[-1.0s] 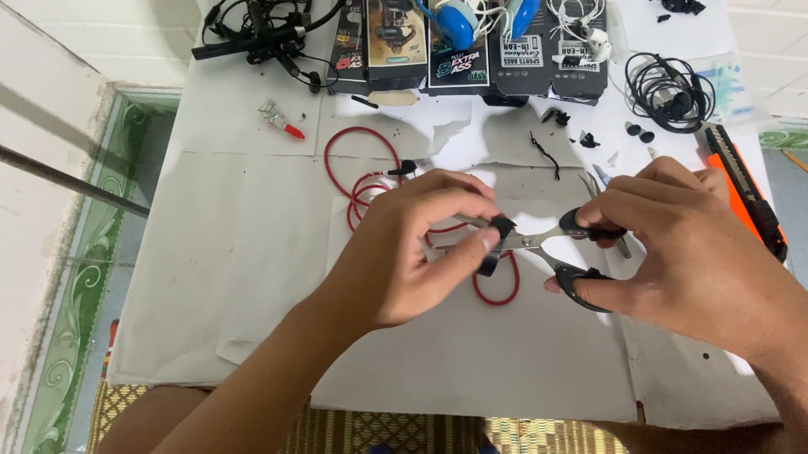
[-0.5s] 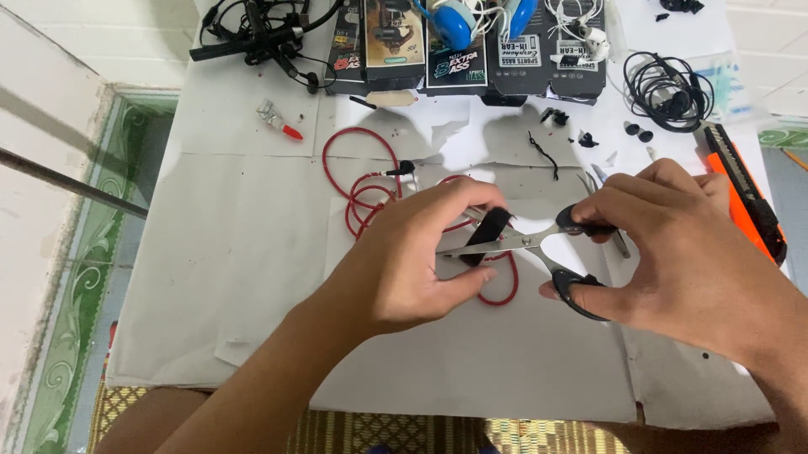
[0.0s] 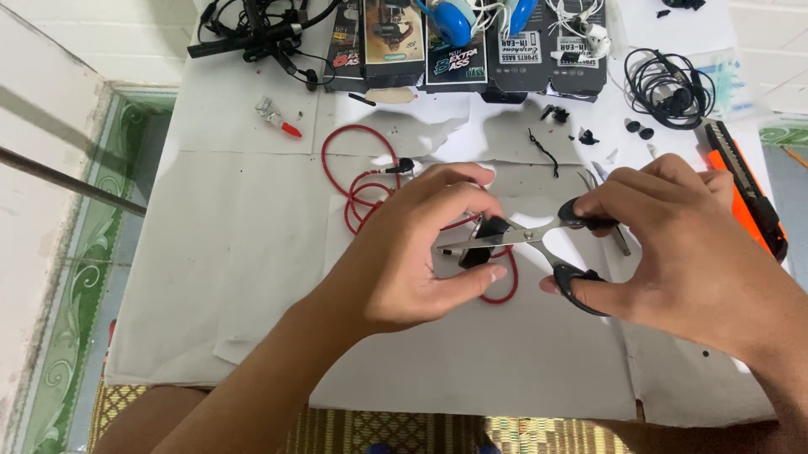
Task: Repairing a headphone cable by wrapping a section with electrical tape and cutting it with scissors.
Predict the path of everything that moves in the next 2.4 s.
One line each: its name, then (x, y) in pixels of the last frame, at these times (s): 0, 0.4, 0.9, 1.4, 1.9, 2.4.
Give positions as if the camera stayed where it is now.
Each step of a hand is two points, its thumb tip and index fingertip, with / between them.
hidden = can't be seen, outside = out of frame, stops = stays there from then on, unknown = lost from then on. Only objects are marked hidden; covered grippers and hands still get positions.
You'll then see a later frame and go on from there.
left hand: (493, 277)/(496, 227) (494, 279)/(495, 226) (486, 275)/(497, 212) (486, 273)/(482, 218) (491, 278)/(484, 220) (496, 282)/(488, 221)

